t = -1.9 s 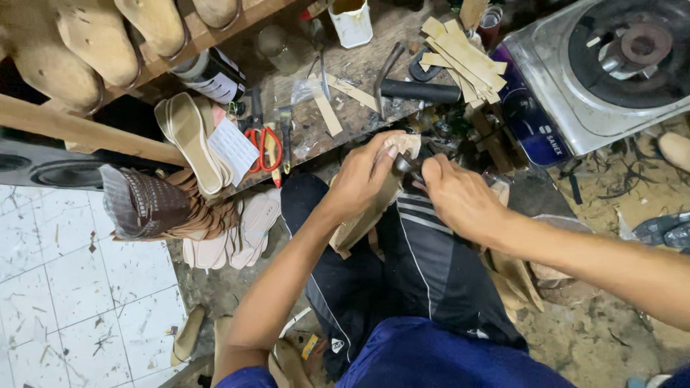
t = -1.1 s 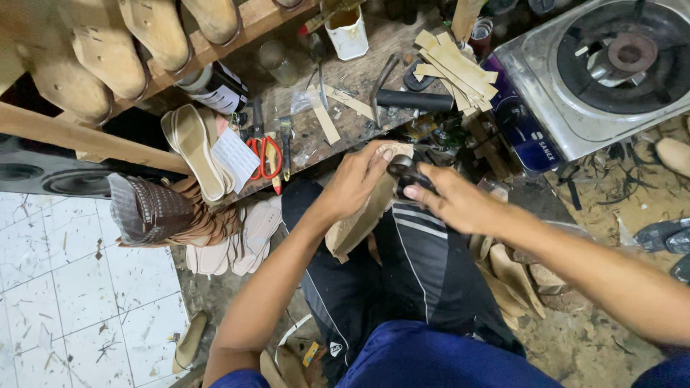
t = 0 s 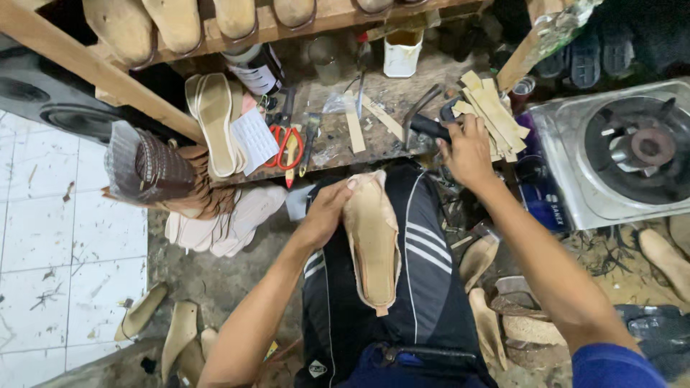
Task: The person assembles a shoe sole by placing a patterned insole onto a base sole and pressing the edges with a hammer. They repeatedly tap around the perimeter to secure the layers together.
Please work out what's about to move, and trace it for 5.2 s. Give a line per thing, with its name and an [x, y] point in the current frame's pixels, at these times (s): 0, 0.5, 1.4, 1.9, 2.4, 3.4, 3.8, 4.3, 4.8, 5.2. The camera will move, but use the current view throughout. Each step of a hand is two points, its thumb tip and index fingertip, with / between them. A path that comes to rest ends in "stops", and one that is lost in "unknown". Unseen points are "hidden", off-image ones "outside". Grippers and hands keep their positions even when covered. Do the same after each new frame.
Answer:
beige patterned shoe on a wooden last: [372, 239] [376, 243] [382, 249] [384, 256] [383, 258] [385, 269] [384, 265] [360, 248] [342, 225] [404, 213]
cobbler's hammer with black handle: [428, 126] [448, 153] [417, 204] [379, 216] [379, 245] [370, 232] [389, 216] [405, 124] [406, 172] [406, 172]
left hand: [355, 187]/[371, 181] [374, 209]/[377, 185] [382, 209]/[379, 184] [386, 209]/[378, 181] [339, 180]/[385, 180] [390, 221]/[390, 193] [388, 221]/[386, 194] [358, 241]/[351, 212] [330, 217]/[318, 175] [336, 236]/[338, 191]
right hand: [438, 139]/[447, 122] [439, 170]/[440, 168] [420, 214]/[421, 210] [401, 235]/[411, 210] [405, 246]/[414, 222] [398, 238]/[407, 216] [413, 214]/[418, 221] [421, 137]/[435, 122] [424, 241]/[425, 217] [441, 286]/[448, 247]

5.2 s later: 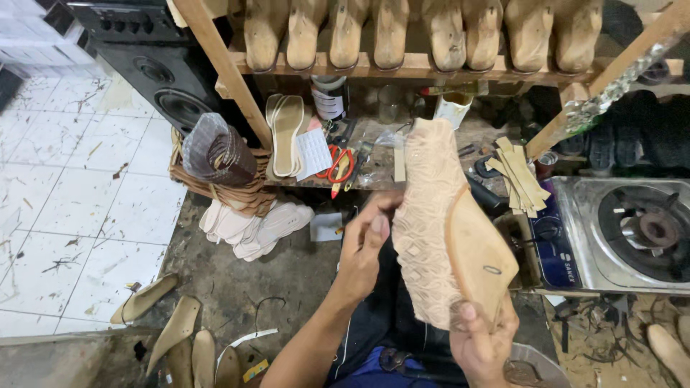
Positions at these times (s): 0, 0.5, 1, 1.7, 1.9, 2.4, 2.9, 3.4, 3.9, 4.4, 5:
beige patterned shoe on a wooden last: [447, 226] [418, 219] [391, 241] [384, 197] [394, 198] [414, 212] [405, 207] [400, 202] [399, 207] [391, 206] [395, 213]
dark metal pincers: [415, 365] [415, 365] [415, 365] [416, 344] [457, 272] [457, 239] [431, 210] [417, 205] [423, 208] [409, 203] [417, 208]
left hand: [398, 223]/[402, 193] [399, 246]/[397, 204] [371, 193]/[378, 172] [377, 187]/[359, 165] [368, 185]/[376, 165] [407, 215]/[417, 188] [396, 204]/[407, 180] [388, 195]/[402, 174] [389, 204]/[392, 152] [385, 196]/[381, 154] [382, 208]/[384, 156]
right hand: [464, 304]/[474, 272] [409, 298]/[447, 275] [441, 276]/[408, 274] [407, 360]/[415, 346] [442, 283]/[432, 288] [450, 257]/[451, 242] [425, 236]/[444, 220] [429, 233]/[439, 216] [428, 237]/[434, 226] [415, 228]/[427, 210] [427, 239]/[432, 223]

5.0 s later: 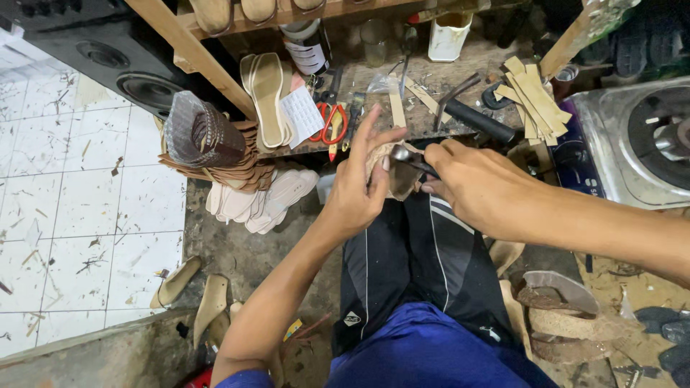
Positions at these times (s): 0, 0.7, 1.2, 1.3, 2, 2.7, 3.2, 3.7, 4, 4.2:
beige patterned shoe on a wooden last: [396, 169] [389, 173] [386, 175] [384, 175] [389, 185] [382, 188] [379, 189] [378, 188] [367, 192] [396, 182]
dark metal pincers: [417, 164] [405, 175] [399, 181] [392, 189] [386, 205] [368, 225] [365, 231] [358, 234] [371, 325] [388, 331]
left hand: [380, 166]/[373, 106] [375, 163]/[368, 112] [372, 171]/[369, 122] [373, 169]/[371, 124] [355, 196]/[361, 150] [355, 206]/[362, 177] [353, 212]/[357, 182] [353, 210]/[356, 183] [334, 198]/[341, 175] [341, 203]/[352, 178]
right hand: [435, 191]/[439, 172] [420, 193]/[426, 174] [410, 205]/[417, 187] [409, 203]/[412, 188] [392, 231]/[403, 230] [374, 241]/[385, 228] [369, 247]/[376, 232] [366, 258]/[372, 243] [399, 311]/[384, 295] [474, 126]/[474, 122]

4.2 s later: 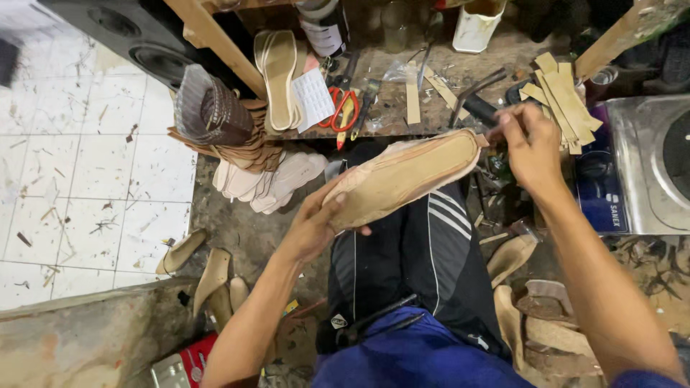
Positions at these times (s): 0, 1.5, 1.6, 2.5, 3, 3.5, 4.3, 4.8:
beige patterned shoe on a wooden last: [401, 180] [407, 163] [408, 165] [411, 164] [406, 228] [416, 229] [416, 231] [416, 238]
cobbler's hammer with black handle: [484, 111] [410, 208] [409, 210] [409, 235] [489, 223] [490, 237] [493, 233] [459, 185]
left hand: [342, 197]/[356, 171] [370, 209]/[371, 166] [377, 212]/[374, 167] [384, 214]/[375, 168] [400, 185]/[405, 165] [399, 143]/[442, 168] [392, 146]/[436, 173] [393, 146]/[434, 170]
right hand: [492, 127]/[493, 122] [406, 225]/[410, 214] [410, 226]/[416, 216] [411, 239]/[417, 222] [462, 234]/[466, 225] [467, 249]/[475, 233] [464, 241]/[470, 220] [449, 208]/[468, 205]

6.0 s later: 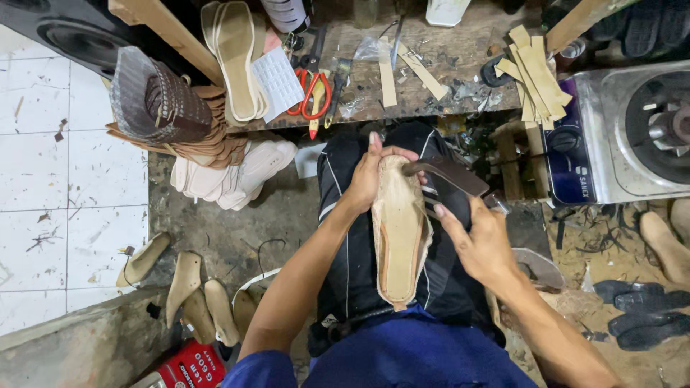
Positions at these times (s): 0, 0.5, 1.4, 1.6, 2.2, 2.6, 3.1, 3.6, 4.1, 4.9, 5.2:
beige patterned shoe on a wooden last: [400, 230] [402, 229] [393, 195] [383, 179] [358, 143] [339, 129] [368, 154] [455, 150] [428, 159] [391, 182] [415, 236]
cobbler's hammer with black handle: [453, 185] [444, 169] [562, 169] [538, 169] [518, 57] [460, 87] [477, 105] stops
left hand: [371, 135]/[414, 159] [373, 136]/[416, 157] [399, 199]/[394, 157] [397, 185]/[394, 141] [361, 129]/[345, 97] [338, 115]/[321, 90] [341, 125]/[351, 93] [424, 216]/[425, 143] [417, 211]/[406, 149] [383, 194]/[342, 129] [368, 216]/[374, 179]
right hand: [449, 213]/[455, 197] [448, 187]/[457, 172] [533, 198]/[524, 200] [523, 203]/[522, 202] [497, 100]/[505, 103] [466, 107]/[480, 88] [449, 156]/[439, 129] [450, 245]/[499, 209] [418, 248]/[468, 226] [418, 276]/[428, 294] [434, 276]/[455, 255]

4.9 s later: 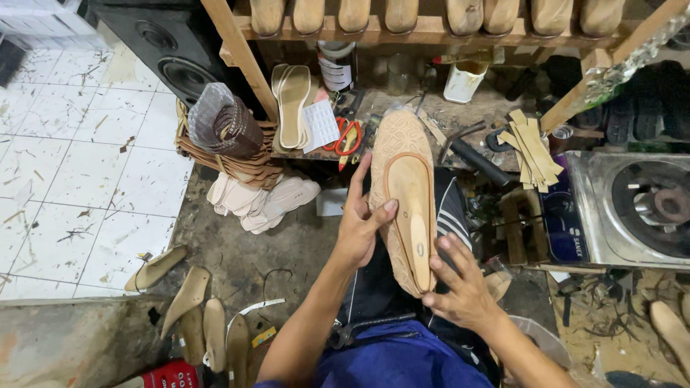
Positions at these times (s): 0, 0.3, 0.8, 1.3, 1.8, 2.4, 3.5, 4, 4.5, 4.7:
beige patterned shoe on a wooden last: [403, 199] [419, 246] [415, 249] [411, 207] [418, 168] [432, 181] [409, 258] [412, 261] [410, 253] [408, 253]
dark metal pincers: [369, 332] [369, 332] [369, 332] [357, 337] [441, 270] [459, 217] [428, 344] [428, 344] [409, 339] [416, 334]
left hand: [396, 206]/[370, 157] [381, 226]/[389, 204] [419, 261]/[415, 202] [414, 213]/[406, 158] [419, 193]/[427, 142] [425, 199]/[446, 159] [418, 254]/[415, 203] [420, 266]/[406, 213] [424, 252]/[423, 206] [419, 242]/[418, 200]
right hand: [417, 292]/[425, 293] [432, 281]/[449, 248] [421, 262]/[436, 214] [368, 346]/[369, 319] [428, 285]/[423, 272] [449, 229]/[457, 216] [407, 236]/[414, 203] [417, 254]/[416, 211] [401, 356]/[407, 330] [411, 330]/[417, 321]

